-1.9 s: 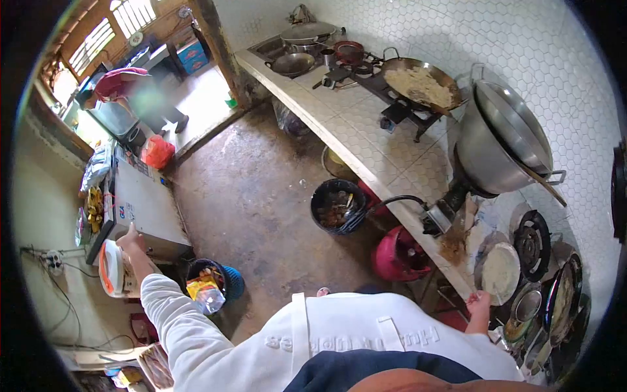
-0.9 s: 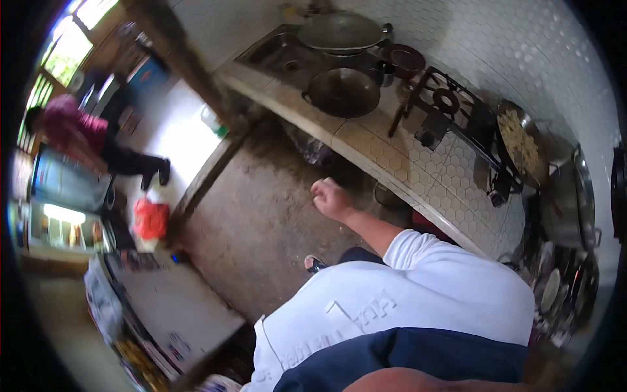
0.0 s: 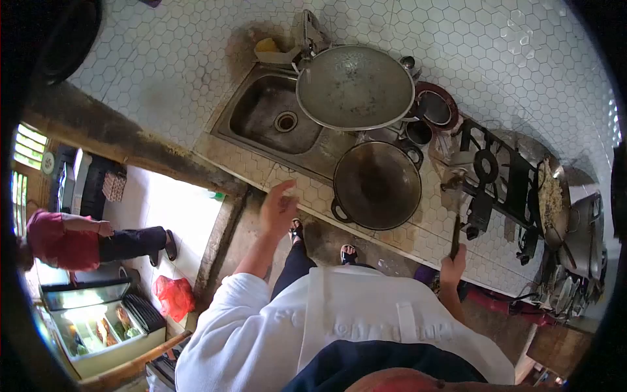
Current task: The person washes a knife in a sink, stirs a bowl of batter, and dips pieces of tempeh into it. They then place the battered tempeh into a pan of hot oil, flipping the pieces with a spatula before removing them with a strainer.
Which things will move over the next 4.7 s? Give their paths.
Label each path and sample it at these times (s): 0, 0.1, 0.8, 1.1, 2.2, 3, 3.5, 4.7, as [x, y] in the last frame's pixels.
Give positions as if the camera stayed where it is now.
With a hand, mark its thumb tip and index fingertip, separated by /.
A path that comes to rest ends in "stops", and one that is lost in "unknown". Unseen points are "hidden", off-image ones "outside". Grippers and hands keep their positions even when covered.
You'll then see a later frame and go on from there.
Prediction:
metal spatula with black handle: [458, 220] [457, 216] [239, 106] [253, 92] [230, 136] [187, 257] [141, 316] [87, 298]
left hand: [296, 199]/[293, 185] [313, 186]/[312, 170] [254, 111]/[257, 115] [265, 91]/[267, 99] [240, 126]/[246, 130] [204, 258]/[208, 263] [154, 316]/[157, 317] [93, 300]/[95, 300]
right hand: [447, 261]/[454, 246] [442, 258]/[450, 242] [302, 60]/[323, 54] [283, 52]/[284, 57] [288, 81]/[289, 84] [208, 194]/[208, 191] [259, 199]/[261, 198] [203, 205]/[206, 205]

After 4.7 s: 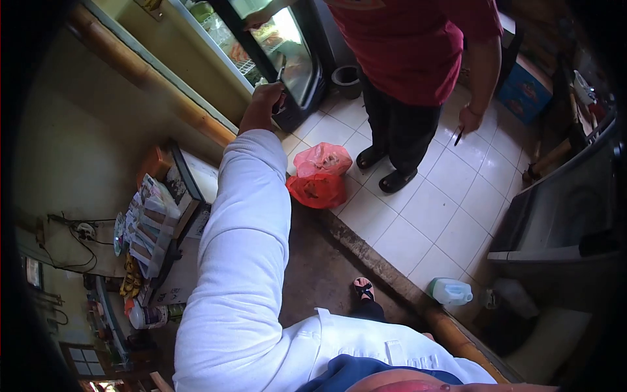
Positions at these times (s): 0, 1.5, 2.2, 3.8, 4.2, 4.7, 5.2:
metal spatula with black handle: [280, 76] outside outside hidden outside hidden outside
right hand: [417, 340]/[416, 339] outside outside unknown

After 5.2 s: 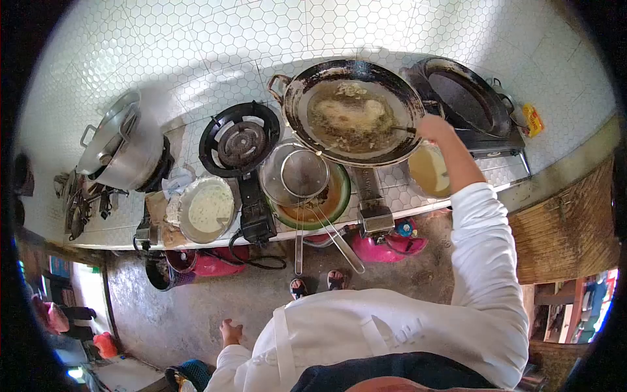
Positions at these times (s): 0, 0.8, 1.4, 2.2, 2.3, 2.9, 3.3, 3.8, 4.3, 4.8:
metal spatula with black handle: [404, 129] [403, 127] [368, 134] [357, 129] [368, 120] [376, 116] [362, 119] [346, 129] [387, 112] [369, 117]
left hand: [242, 327]/[229, 321] [229, 320]/[218, 310] [225, 318]/[215, 310] [231, 322]/[220, 314] [233, 324]/[222, 317] [247, 343]/[234, 338] [245, 334]/[233, 328] [235, 323]/[224, 315] [234, 322]/[223, 313] [241, 331]/[229, 324]
right hand: [421, 131]/[427, 136] [432, 135]/[434, 134] [385, 139]/[391, 144] [401, 136]/[395, 129] [410, 129]/[404, 121] [387, 116]/[392, 121] [399, 124]/[402, 124] [383, 141]/[385, 133] [407, 122]/[409, 118] [382, 117]/[386, 124]

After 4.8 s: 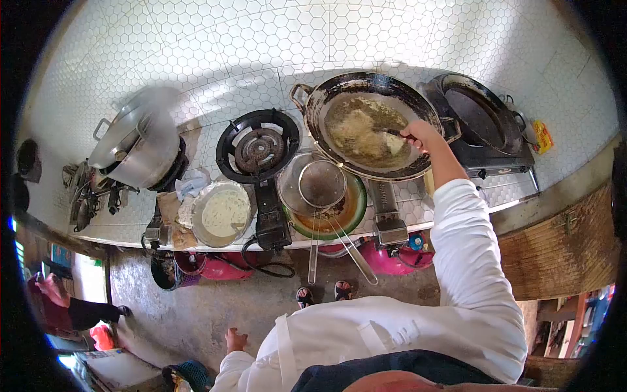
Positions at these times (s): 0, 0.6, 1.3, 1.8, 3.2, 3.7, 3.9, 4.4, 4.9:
metal spatula with black handle: [390, 131] [395, 111] [416, 163] [406, 149] [375, 130] [372, 133] [363, 144] [403, 144] [422, 140]
left hand: [247, 337]/[236, 329] [262, 348]/[249, 342] [254, 346]/[244, 338] [251, 349]/[240, 340] [258, 351]/[247, 345] [258, 341]/[246, 334] [247, 335]/[236, 326] [224, 320]/[216, 310] [222, 322]/[214, 314]
right hand: [402, 133]/[406, 139] [419, 126]/[419, 120] [449, 179]/[446, 171] [416, 156]/[418, 159] [393, 135]/[397, 143] [400, 152]/[401, 144] [397, 171]/[397, 160] [423, 168]/[424, 159] [436, 154]/[439, 149]

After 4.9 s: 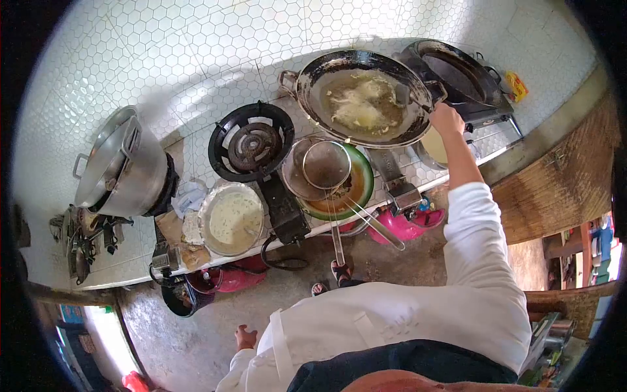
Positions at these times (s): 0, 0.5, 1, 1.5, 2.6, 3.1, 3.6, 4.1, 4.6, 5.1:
metal spatula with black handle: [417, 104] [394, 98] [405, 93] [330, 206] [332, 192] stops
left hand: [255, 332]/[244, 326] [263, 326]/[250, 320] [263, 324]/[252, 317] [244, 350]/[233, 342] [258, 342]/[248, 333] [276, 293]/[273, 280] [326, 315]/[326, 301] [341, 335]/[338, 323] [295, 325]/[287, 316] [302, 337]/[292, 332]
right hand: [435, 114]/[435, 110] [416, 103]/[418, 104] [423, 120]/[423, 121] [346, 239]/[345, 240] [422, 300]/[430, 292] [386, 376]/[388, 374] outside [419, 381]/[423, 379] [424, 300]/[423, 295] [378, 264]/[375, 258]

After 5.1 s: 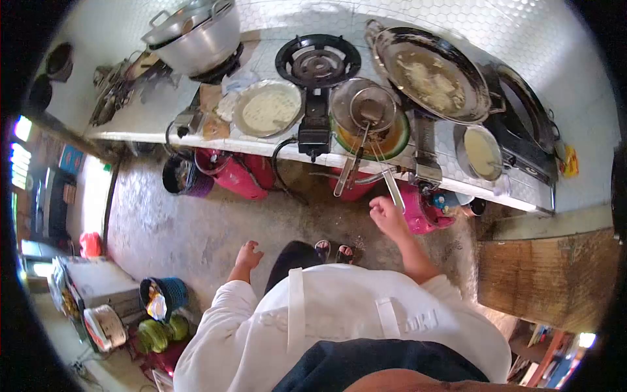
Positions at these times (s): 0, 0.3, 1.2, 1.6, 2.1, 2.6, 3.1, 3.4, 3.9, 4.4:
metal spatula with black handle: [362, 139] [362, 139] [362, 139] [362, 139] [362, 139] [362, 139] [362, 139] [362, 139] [369, 144] [369, 150]
metal batter spoon: [279, 123] [279, 123] [287, 108] [281, 99] [287, 113] [289, 100] [272, 99] [269, 108] [277, 124] [277, 124]
left hand: [262, 254]/[256, 245] [242, 219]/[238, 214] [244, 131]/[243, 129] [245, 131]/[244, 129] [246, 129]/[244, 128] [246, 129]/[244, 129] [245, 129]/[244, 129] [244, 128]/[242, 128] [229, 123]/[233, 126] [201, 210]/[202, 208]
right hand: [373, 210]/[373, 202] [311, 145]/[310, 140] [289, 111]/[295, 111] [285, 102]/[290, 102] [289, 110]/[292, 112] [295, 104]/[299, 105] [279, 102]/[283, 102] [271, 114]/[274, 114] [351, 167]/[360, 163] [365, 170]/[374, 164]

